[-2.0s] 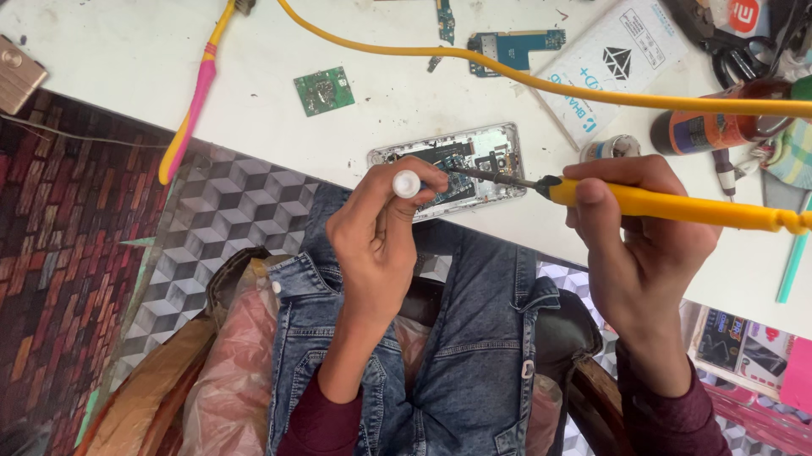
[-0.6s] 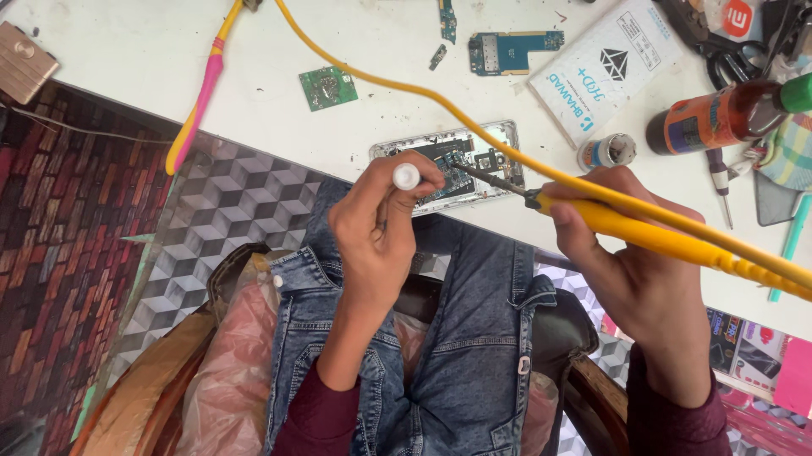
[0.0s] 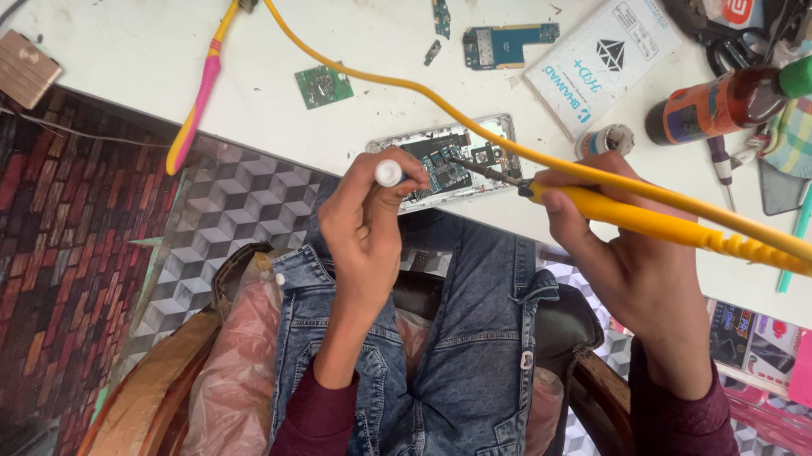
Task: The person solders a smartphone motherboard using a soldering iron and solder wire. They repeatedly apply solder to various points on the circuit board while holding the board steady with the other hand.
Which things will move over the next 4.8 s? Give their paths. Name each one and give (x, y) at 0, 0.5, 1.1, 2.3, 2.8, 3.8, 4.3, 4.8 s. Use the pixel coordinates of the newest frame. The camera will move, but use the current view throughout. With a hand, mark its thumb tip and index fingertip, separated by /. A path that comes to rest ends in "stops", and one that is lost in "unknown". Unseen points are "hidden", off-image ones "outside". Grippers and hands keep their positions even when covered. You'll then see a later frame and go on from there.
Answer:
yellow soldering iron: (604, 210) (602, 211) (606, 211) (613, 212) (612, 214) (613, 213) (610, 208) (764, 192)
blue screwdriver with white cap: (393, 174) (376, 173) (373, 170) (375, 170) (374, 171) (371, 167) (360, 160) (445, 171)
small blue motherboard with chips: (443, 170) (443, 170) (443, 170) (443, 170) (443, 170) (443, 170) (443, 170) (459, 166)
left hand: (400, 173)/(411, 166) (378, 166)/(390, 169) (377, 165)/(386, 168) (381, 165)/(389, 167) (380, 166)/(388, 166) (377, 163)/(384, 165) (373, 156)/(376, 154) (452, 183)/(446, 120)
right hand: (546, 196)/(546, 180) (547, 200)/(543, 187) (552, 199)/(547, 186) (553, 201)/(554, 189) (553, 204)/(557, 192) (553, 205)/(558, 191) (553, 198)/(553, 182) (757, 179)/(738, 172)

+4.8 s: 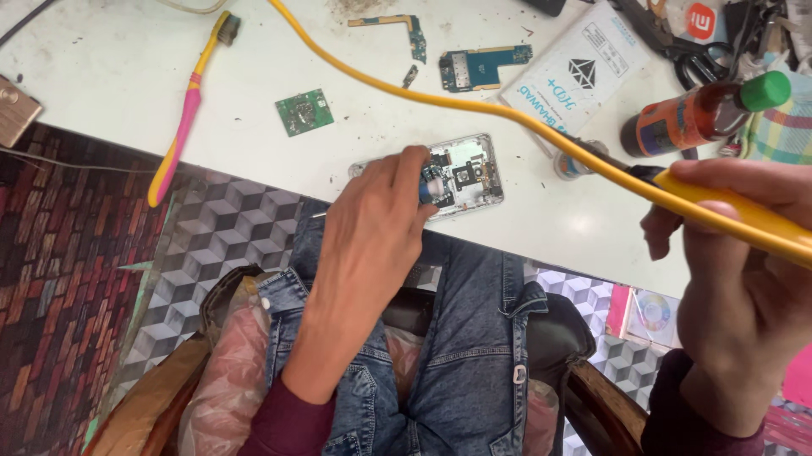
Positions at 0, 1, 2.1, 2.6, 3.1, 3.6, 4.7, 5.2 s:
yellow soldering iron: (717, 203) (742, 197) (726, 201) (730, 201) (720, 202) (720, 199) (722, 200) (641, 233)
blue screwdriver with white cap: (422, 193) hidden (420, 113) (320, 237) (300, 265) (320, 251) (400, 195) (376, 266)
small blue motherboard with chips: (434, 187) (452, 196) hidden hidden (412, 192) hidden (437, 197) (431, 207)
left hand: (430, 203)/(420, 145) (414, 205)/(440, 156) (426, 222)/(437, 211) (410, 205)/(411, 176) (401, 224)/(385, 187) (409, 233)/(420, 190) (410, 189)/(410, 173) (396, 254)/(408, 244)
right hand: (707, 191)/(694, 183) (720, 181)/(720, 162) (701, 181)/(706, 167) (704, 188)/(706, 173) (695, 187)/(702, 173) (689, 181)/(700, 173) (683, 181)/(696, 173) (597, 216)/(593, 202)

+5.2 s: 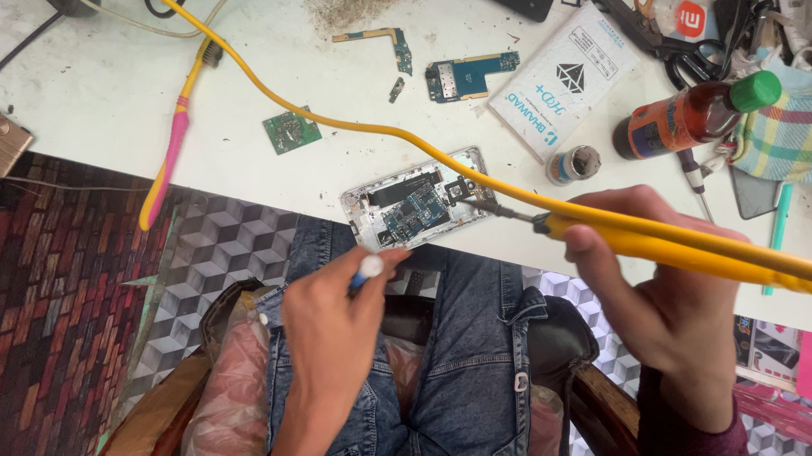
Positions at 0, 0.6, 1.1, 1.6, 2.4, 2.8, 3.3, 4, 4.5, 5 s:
yellow soldering iron: (617, 241) (595, 241) (610, 226) (670, 206) (745, 181) (606, 222) (580, 220) (575, 225) (574, 228) (585, 237)
blue screwdriver with white cap: (360, 277) (275, 322) (226, 341) (289, 346) (328, 336) (336, 298) (358, 279) (363, 272) (373, 259) (346, 238)
left hand: (380, 265)/(392, 255) (321, 328)/(289, 319) (252, 315)/(263, 295) (288, 344)/(298, 298) (345, 334)/(349, 322) (344, 304)/(342, 298) (368, 269)/(377, 256) (368, 258)/(381, 258) (371, 247)/(388, 242) (345, 232)/(372, 229)
right hand: (572, 225)/(569, 210) (543, 231)/(540, 217) (571, 214)/(571, 198) unknown

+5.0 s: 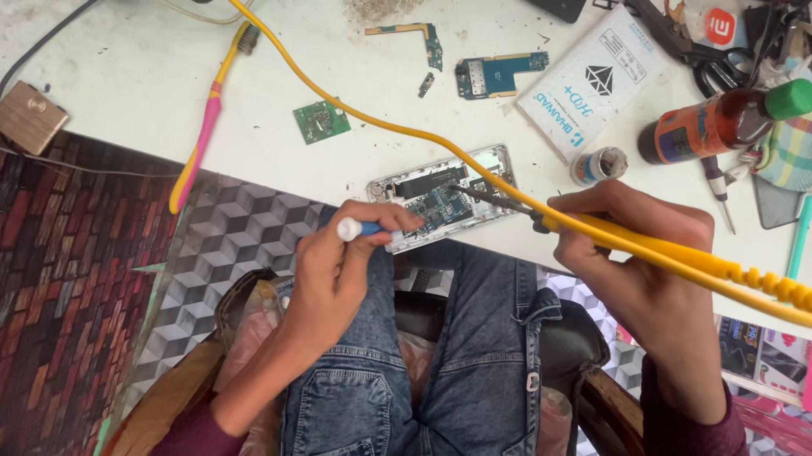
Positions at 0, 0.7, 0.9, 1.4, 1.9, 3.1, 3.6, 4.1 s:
yellow soldering iron: (614, 239) (608, 239) (609, 239) (607, 239) (601, 242) (595, 248) (593, 243) (618, 223)
blue screwdriver with white cap: (370, 229) (355, 237) (358, 239) (356, 235) (377, 230) (380, 224) stops
left hand: (369, 223)/(397, 222) (360, 228)/(379, 230) (362, 228)/(381, 230) (365, 227)/(382, 226) (376, 217)/(396, 223) (379, 212)/(404, 213) stops
right hand: (575, 230)/(564, 211) (578, 222)/(565, 216) (581, 227)/(566, 217) (579, 226)/(566, 216) (556, 242)/(559, 218) (560, 233)/(549, 219) (558, 221)/(549, 213) (583, 209)/(590, 191)

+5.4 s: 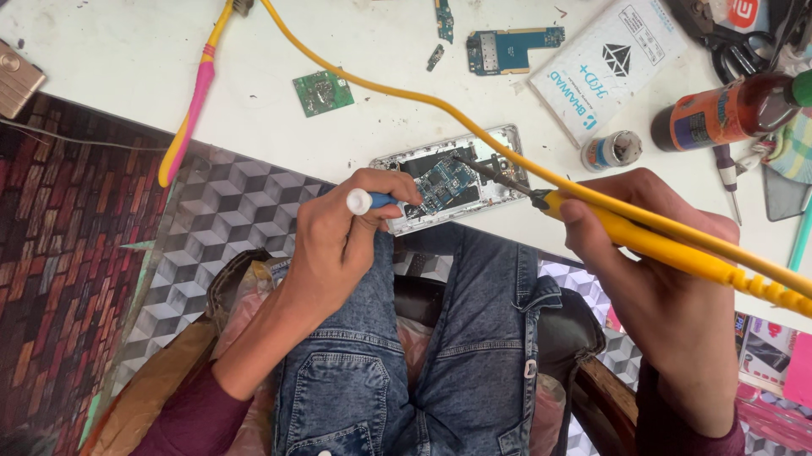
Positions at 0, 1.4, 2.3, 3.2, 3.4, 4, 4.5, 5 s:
yellow soldering iron: (614, 228) (622, 240) (640, 153) (629, 187) (628, 193) (663, 169) (642, 188) (622, 202)
blue screwdriver with white cap: (379, 200) (384, 200) (385, 194) (388, 194) (385, 197) (368, 195) stops
left hand: (382, 187)/(407, 192) (386, 186)/(409, 193) (386, 183)/(409, 188) (385, 184)/(408, 191) (386, 186)/(407, 192) (376, 183)/(393, 191) (366, 181)/(390, 188) (365, 179)/(389, 188)
right hand: (566, 210)/(575, 197) (569, 222)/(577, 208) (598, 156)/(695, 105) (585, 189)/(595, 163) (584, 196)/(598, 169) (608, 179)/(618, 144) (590, 194)/(593, 160) (564, 206)/(566, 176)

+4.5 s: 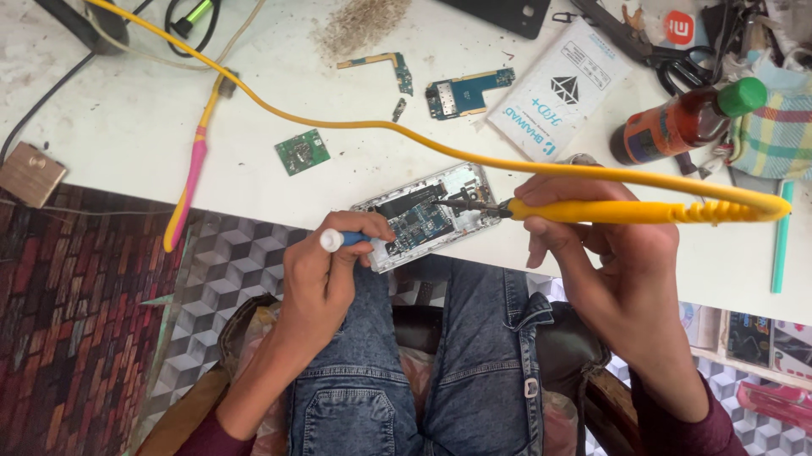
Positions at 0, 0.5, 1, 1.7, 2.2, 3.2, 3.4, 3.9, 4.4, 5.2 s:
yellow soldering iron: (579, 212) (564, 225) (682, 198) (751, 129) (761, 148) (766, 140) (716, 138) (725, 141) (594, 210) (549, 226)
right hand: (538, 220)/(534, 193) (518, 234)/(514, 208) (659, 201)/(668, 176) (779, 152)/(753, 137) (794, 137)/(746, 148) (789, 177)/(760, 150) (701, 145)/(702, 130) (707, 147)/(703, 135) (571, 214)/(580, 181) (510, 231)/(522, 200)

